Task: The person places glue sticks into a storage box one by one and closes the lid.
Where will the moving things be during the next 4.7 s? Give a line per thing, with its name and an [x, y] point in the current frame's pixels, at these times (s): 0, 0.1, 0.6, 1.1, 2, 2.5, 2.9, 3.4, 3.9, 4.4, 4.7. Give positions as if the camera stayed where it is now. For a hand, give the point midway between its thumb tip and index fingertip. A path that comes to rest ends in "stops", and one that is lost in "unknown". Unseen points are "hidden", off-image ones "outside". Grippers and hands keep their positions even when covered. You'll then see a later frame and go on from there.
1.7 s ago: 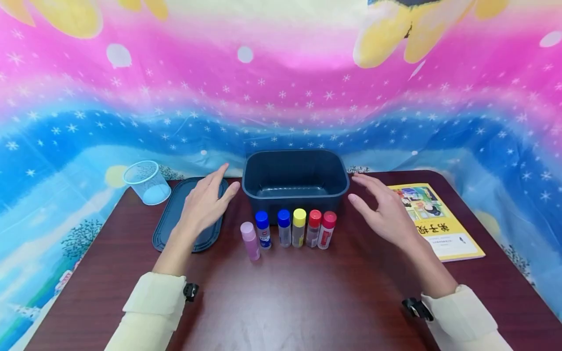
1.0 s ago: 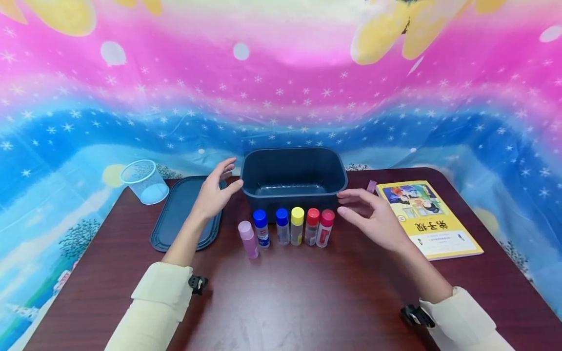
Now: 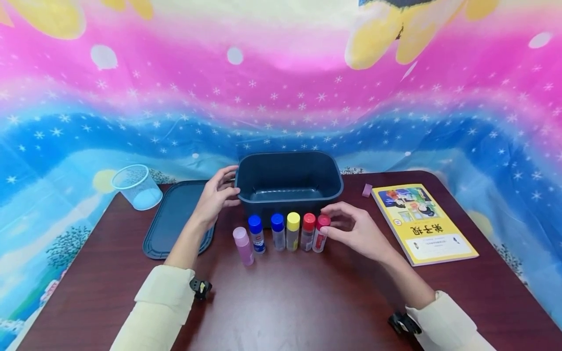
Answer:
crimson-capped glue stick with red label: [321, 233] [322, 234] [322, 233] [332, 221] [343, 197] [342, 187] [334, 178] [323, 174] [319, 173] [314, 173] [312, 172]
right hand: [326, 223] [326, 223] [329, 221] [342, 206] [365, 183] [370, 171] [359, 161] [342, 156] [332, 155] [325, 152] [320, 151]

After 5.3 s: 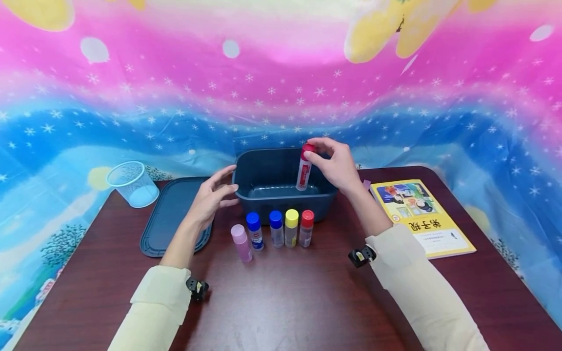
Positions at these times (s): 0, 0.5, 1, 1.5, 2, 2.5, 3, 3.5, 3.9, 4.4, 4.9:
crimson-capped glue stick with red label: [305, 169] [302, 170] [300, 173] [299, 177] stops
right hand: [309, 147] [306, 150] [302, 156] [300, 161] [300, 163] [298, 161] [303, 149] [306, 155] [313, 169] [314, 189] [310, 213]

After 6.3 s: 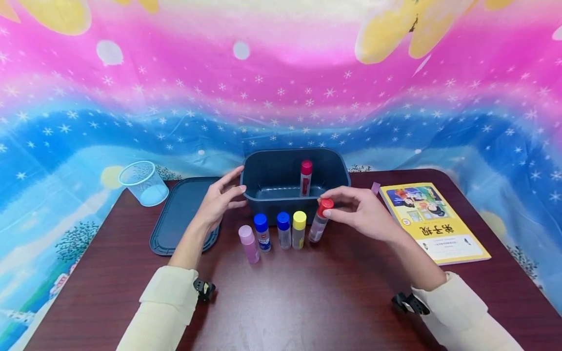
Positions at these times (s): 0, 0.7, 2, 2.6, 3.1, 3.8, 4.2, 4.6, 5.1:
clear glue stick with red cap: [321, 220] [328, 202] [326, 178] [305, 171] [297, 171] [286, 166] [281, 166] [278, 171] [276, 176]
right hand: [326, 206] [341, 187] [349, 160] [324, 152] [310, 151] [293, 146] [285, 148] [279, 153] [273, 158]

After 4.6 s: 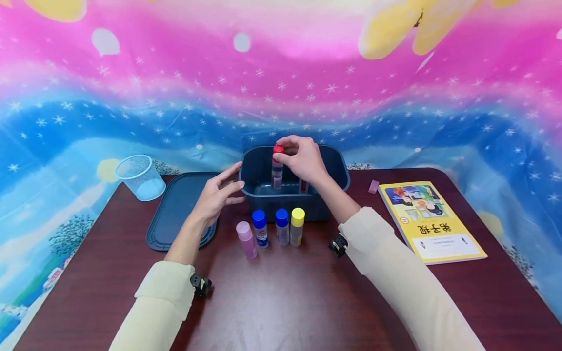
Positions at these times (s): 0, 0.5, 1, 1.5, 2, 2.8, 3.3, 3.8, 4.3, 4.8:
right hand: [278, 149] [272, 155] [271, 159] [271, 161] [272, 157] [278, 153] [285, 167] [297, 188] [301, 208] [300, 217]

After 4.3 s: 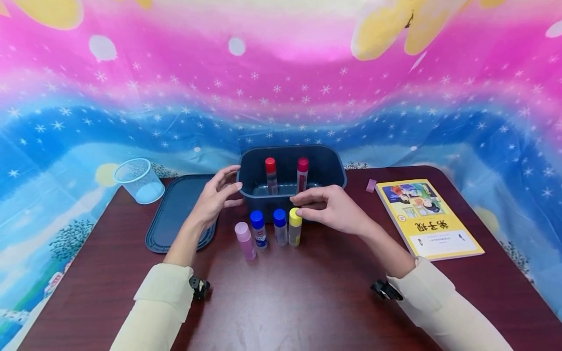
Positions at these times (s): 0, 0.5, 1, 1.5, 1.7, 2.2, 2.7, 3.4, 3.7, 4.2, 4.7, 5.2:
clear glue stick with yellow cap: [295, 227] [296, 227] [297, 227] [301, 219] [306, 207] [313, 183] [309, 172] [300, 168] [297, 170] [291, 173] [286, 176] [285, 180]
right hand: [298, 207] [297, 216] [300, 215] [307, 205] [314, 192] [334, 168] [331, 156] [316, 151] [308, 152] [297, 156] [287, 163] [285, 167]

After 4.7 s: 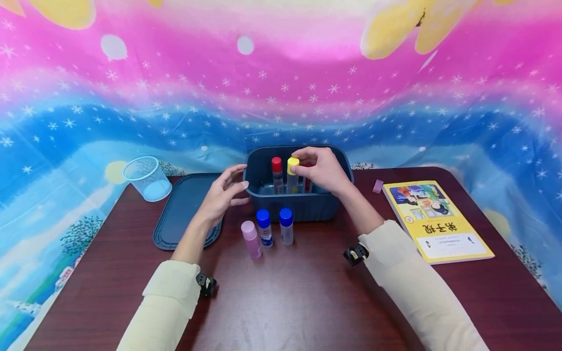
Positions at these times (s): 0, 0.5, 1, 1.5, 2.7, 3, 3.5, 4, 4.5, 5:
right hand: [294, 162] [292, 167] [292, 169] [293, 168] [295, 169] [294, 179] [287, 204] [285, 215] [285, 218] [289, 213]

